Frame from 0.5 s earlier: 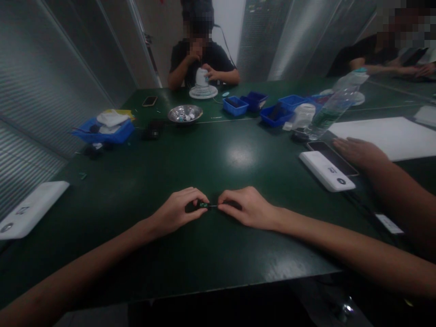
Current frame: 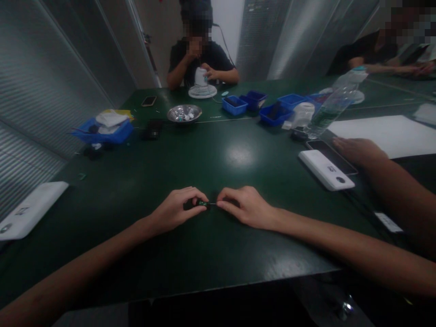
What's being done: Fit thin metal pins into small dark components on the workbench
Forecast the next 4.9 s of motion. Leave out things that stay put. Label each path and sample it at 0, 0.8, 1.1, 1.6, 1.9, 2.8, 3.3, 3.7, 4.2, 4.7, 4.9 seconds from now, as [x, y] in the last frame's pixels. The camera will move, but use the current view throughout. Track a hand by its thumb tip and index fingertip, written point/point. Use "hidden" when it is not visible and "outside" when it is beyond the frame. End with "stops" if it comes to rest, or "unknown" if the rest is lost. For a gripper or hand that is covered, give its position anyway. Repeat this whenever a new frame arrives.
small dark component: [202, 203] [204, 205] [202, 205] [205, 205] [206, 205] [151, 166] [130, 163] stops
thin metal pin tool: [214, 203] [210, 206] [215, 204] [213, 202] [214, 197] [222, 190] [222, 191] [222, 192] stops
left hand: [204, 209]/[207, 204] [207, 211]/[212, 204] [204, 211]/[213, 202] [206, 212]/[215, 202] [205, 212]/[214, 197] [150, 172]/[153, 164] [126, 163]/[129, 158] [123, 165]/[124, 162] [120, 164]/[120, 164] [122, 162]/[121, 160] [126, 165]/[125, 161]
right hand: [219, 205]/[219, 204] [215, 209]/[214, 206] [222, 207]/[222, 206] [217, 208]/[216, 206] [220, 202]/[219, 202] [228, 192]/[228, 192] [227, 193]/[228, 194] [226, 194]/[227, 194] [225, 197]/[225, 197] stops

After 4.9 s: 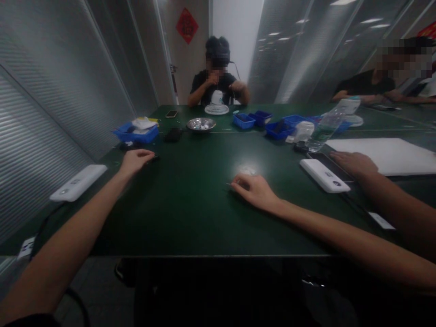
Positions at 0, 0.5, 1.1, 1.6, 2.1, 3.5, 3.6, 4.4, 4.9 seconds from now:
small dark component: [155, 158] [156, 157] [157, 159] [155, 160] [201, 178] [215, 193] [216, 192] [214, 193] [151, 161]
thin metal pin tool: [230, 183] [230, 185] [230, 185] [230, 185] [227, 185] [221, 193] [222, 192] [229, 182] [228, 184]
left hand: [154, 156]/[153, 155] [154, 157]/[156, 155] [158, 158]/[160, 157] [159, 159]/[156, 157] [201, 178]/[203, 174] [216, 197]/[223, 184] [216, 197]/[223, 184] [209, 196]/[216, 191] [153, 160]/[153, 158]
right hand: [234, 186]/[234, 186] [234, 186]/[234, 187] [233, 187]/[234, 187] [234, 187]/[234, 187] [232, 191]/[231, 186] [230, 198]/[224, 193] [230, 196]/[223, 191] [235, 187]/[231, 184] [234, 188]/[230, 185]

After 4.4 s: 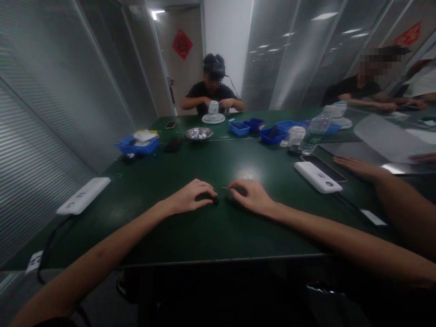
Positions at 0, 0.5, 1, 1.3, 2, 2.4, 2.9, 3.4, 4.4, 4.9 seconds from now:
small dark component: [214, 199] [153, 171] [154, 171] [154, 171] [154, 171] [155, 172] [156, 172] [155, 171] [179, 177] [212, 196]
thin metal pin tool: [227, 188] [227, 190] [226, 189] [226, 190] [226, 191] [226, 191] [226, 192] [226, 192] [224, 194] [223, 196]
left hand: [209, 202]/[216, 197] [154, 171]/[154, 169] [144, 172]/[142, 171] [144, 169]/[143, 168] [153, 167]/[152, 166] [156, 170]/[155, 169] [157, 169]/[155, 169] [156, 168]/[155, 168] [181, 177]/[180, 176] [212, 199]/[215, 195]
right hand: [233, 192]/[229, 190] [233, 193]/[229, 191] [233, 194]/[229, 191] [232, 194]/[229, 191] [232, 194]/[228, 192] [232, 195]/[228, 193] [232, 196]/[228, 193] [232, 197]/[228, 194] [230, 198]/[227, 195] [230, 202]/[226, 197]

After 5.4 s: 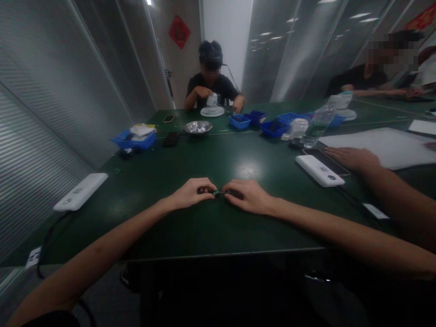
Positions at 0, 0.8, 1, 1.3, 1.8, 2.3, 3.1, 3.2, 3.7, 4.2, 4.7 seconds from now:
small dark component: [213, 193] [217, 205] [205, 188] [168, 168] [163, 168] stops
thin metal pin tool: [221, 193] [228, 181] stops
left hand: [215, 198]/[217, 194] [213, 208]/[221, 203] [201, 192]/[208, 187] [168, 172]/[171, 167] [156, 167]/[154, 163] [156, 164]/[153, 163] [165, 168]/[164, 165] stops
right hand: [228, 198]/[224, 193] [233, 185]/[231, 183] stops

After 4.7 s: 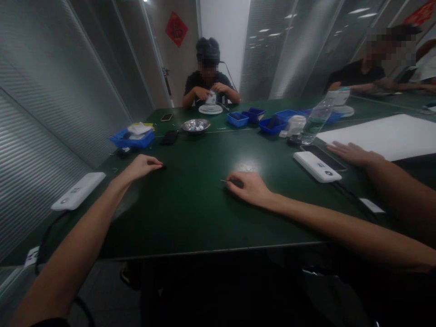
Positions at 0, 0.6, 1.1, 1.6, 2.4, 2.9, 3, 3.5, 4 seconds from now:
small dark component: [162, 167] [208, 186] [210, 189] [209, 190] [211, 189] [176, 167] [166, 164] [160, 166] [160, 166]
thin metal pin tool: [225, 181] [220, 187] [219, 190] [217, 191] [218, 183] [221, 184] stops
left hand: [162, 168]/[162, 166] [208, 190]/[212, 186] [210, 191]/[214, 190] [210, 193]/[213, 190] [214, 198]/[220, 183] [174, 170]/[178, 166] [164, 168]/[168, 163] [151, 159]/[153, 155] [155, 174]/[152, 173]
right hand: [230, 184]/[229, 182] [227, 191]/[225, 188] [226, 195]/[222, 191] [225, 197]/[221, 193] [224, 191]/[220, 186] stops

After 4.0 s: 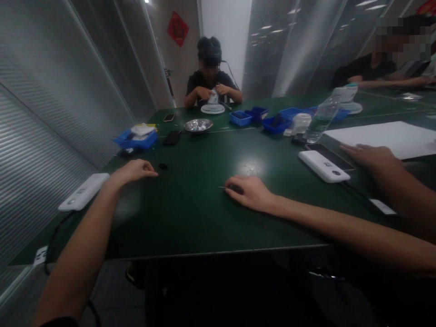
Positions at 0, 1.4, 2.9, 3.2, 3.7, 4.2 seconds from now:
small dark component: [163, 166] [164, 165] [214, 188] [214, 189] [215, 189] [216, 193]
left hand: [158, 175]/[155, 173] [163, 167]/[164, 163] [212, 191]/[218, 187] [212, 194]/[219, 185] [213, 193]/[219, 185] [219, 197]/[225, 187]

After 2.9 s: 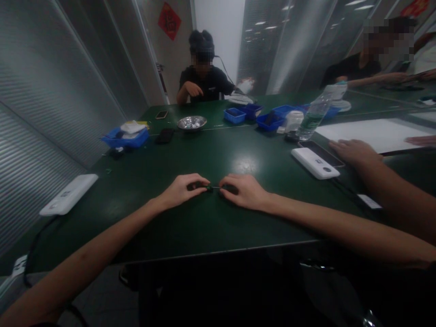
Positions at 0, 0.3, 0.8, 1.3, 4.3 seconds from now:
small dark component: [207, 188] [207, 189] [208, 188] [210, 192] [144, 163]
left hand: [206, 191]/[211, 187] [206, 194]/[212, 185] [207, 193]/[213, 185] [213, 197]/[219, 187] [144, 165]/[146, 163]

